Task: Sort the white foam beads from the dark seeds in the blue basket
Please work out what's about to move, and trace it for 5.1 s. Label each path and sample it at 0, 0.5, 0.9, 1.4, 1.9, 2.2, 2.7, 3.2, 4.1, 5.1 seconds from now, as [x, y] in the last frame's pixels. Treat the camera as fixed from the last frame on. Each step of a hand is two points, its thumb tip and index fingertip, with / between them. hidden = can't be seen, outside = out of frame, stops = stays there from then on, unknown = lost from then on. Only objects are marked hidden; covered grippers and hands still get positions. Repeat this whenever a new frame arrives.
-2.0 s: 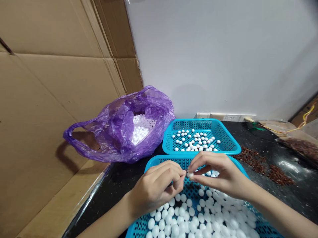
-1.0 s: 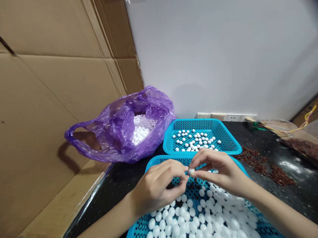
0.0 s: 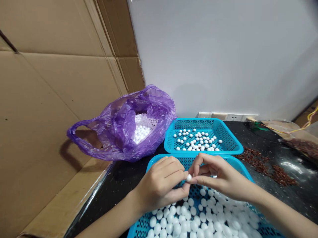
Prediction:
white foam bead: [189, 178] [190, 173] [194, 183] hidden hidden hidden hidden hidden hidden hidden
white foam bead: hidden hidden hidden hidden hidden hidden [196, 182] [193, 172] stops
left hand: [186, 178]/[188, 182] [188, 175]/[187, 172] [182, 173]/[179, 175] [180, 175]/[180, 178] [173, 171]/[178, 173] [175, 176]/[178, 176] [173, 176]/[175, 178] [179, 173]/[185, 175] [186, 174]/[196, 169] [184, 174]/[195, 170]
right hand: [193, 184]/[196, 179] [194, 178]/[197, 170] [197, 186]/[195, 182] [200, 166]/[196, 167] [207, 173]/[197, 174] [205, 176]/[204, 181] [200, 184]/[194, 184] [198, 176]/[193, 176] [196, 179]/[202, 171] [197, 176]/[206, 168]

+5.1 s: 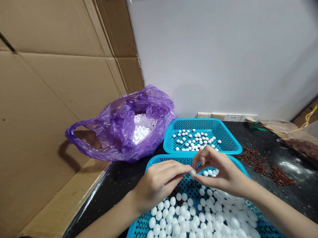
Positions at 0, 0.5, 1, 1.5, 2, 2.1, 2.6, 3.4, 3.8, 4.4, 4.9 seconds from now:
white foam bead: [193, 172] [193, 171] [193, 172] [194, 169] [192, 179] [197, 199] hidden hidden hidden hidden hidden
left hand: [183, 174]/[194, 171] [184, 174]/[193, 172] [184, 180]/[194, 179] [187, 179]/[198, 178] [181, 166]/[186, 166] [181, 166]/[185, 167] [181, 167]/[185, 168] [173, 179]/[177, 181] [174, 179]/[175, 183] [172, 180]/[178, 179] [175, 180]/[176, 182]
right hand: [196, 177]/[205, 168] [197, 176]/[205, 167] [197, 179]/[206, 170] [198, 176]/[208, 169] [196, 187]/[197, 177] [203, 204]/[198, 197] [202, 154]/[201, 149] [208, 182]/[202, 183] [202, 181]/[197, 184] [201, 184]/[197, 185] [203, 184]/[197, 186]

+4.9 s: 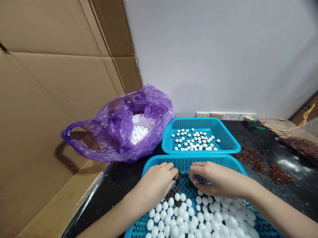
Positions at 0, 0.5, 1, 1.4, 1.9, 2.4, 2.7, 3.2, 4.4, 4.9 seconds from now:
white foam bead: [195, 181] [189, 170] [192, 158] [190, 165] [190, 167] [190, 170] [190, 170] [190, 168] hidden hidden
left hand: [173, 181]/[175, 182] [179, 177]/[179, 180] [184, 170]/[186, 171] [186, 174]/[187, 174] [185, 174]/[187, 175] [185, 175]/[187, 176] [185, 174]/[181, 175] [184, 172]/[182, 171] [174, 181]/[180, 183] [174, 173]/[178, 176]
right hand: [201, 184]/[195, 186] [194, 172]/[191, 172] [195, 160]/[191, 154] [193, 167]/[191, 164] [194, 170]/[194, 167] [194, 174]/[193, 171] [194, 174]/[193, 171] [193, 170]/[192, 168] [208, 185]/[199, 190] [207, 202]/[200, 193]

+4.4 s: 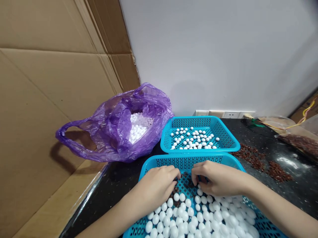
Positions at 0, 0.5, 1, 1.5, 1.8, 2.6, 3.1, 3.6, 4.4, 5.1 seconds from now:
white foam bead: hidden [199, 194] [195, 190] [195, 190] [195, 191] [191, 175] [189, 171] [188, 175] [187, 179] [188, 184]
left hand: [173, 181]/[179, 183] [172, 173]/[176, 176] [176, 187]/[174, 189] [175, 187]/[176, 188] [176, 185]/[176, 190] [183, 177]/[185, 177] [187, 182]/[182, 178] [187, 189]/[183, 184] [190, 193]/[181, 188] [191, 197]/[177, 191]
right hand: [207, 185]/[198, 189] [206, 201]/[199, 193] [203, 196]/[197, 191] [202, 196]/[197, 192] [202, 196]/[197, 192] [194, 181]/[192, 177] [192, 177]/[189, 174] [192, 181]/[186, 178] [191, 183]/[182, 181] [192, 189]/[183, 188]

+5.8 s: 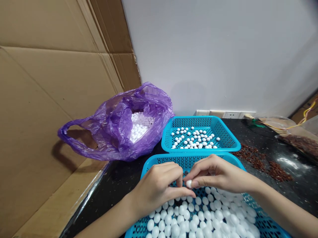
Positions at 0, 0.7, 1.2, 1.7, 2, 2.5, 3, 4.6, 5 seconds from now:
white foam bead: [189, 184] [193, 172] [192, 174] [194, 175] [199, 171] [199, 166] [204, 142] hidden hidden
left hand: [194, 195]/[178, 191] [191, 182]/[186, 178] [186, 181]/[188, 178] [182, 181]/[184, 182] [183, 182]/[184, 183] [183, 178]/[185, 182] [187, 173]/[186, 177] unknown
right hand: [192, 188]/[186, 187] [195, 170]/[191, 173] [195, 178]/[190, 175] [196, 178]/[192, 176] [201, 173]/[194, 172] [202, 173]/[192, 163] [205, 146]/[201, 143] [290, 90]/[288, 89] [213, 166]/[209, 169]

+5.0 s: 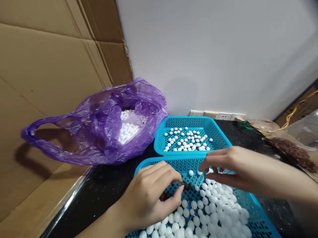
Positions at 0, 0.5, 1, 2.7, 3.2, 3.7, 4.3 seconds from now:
white foam bead: hidden hidden hidden [246, 145] [279, 107] hidden hidden
right hand: [210, 174]/[206, 177] [200, 196]/[197, 200] [199, 213]/[202, 217] [248, 145]/[246, 146] [279, 103]/[276, 103] [241, 107]/[240, 109] [187, 210]/[183, 204]

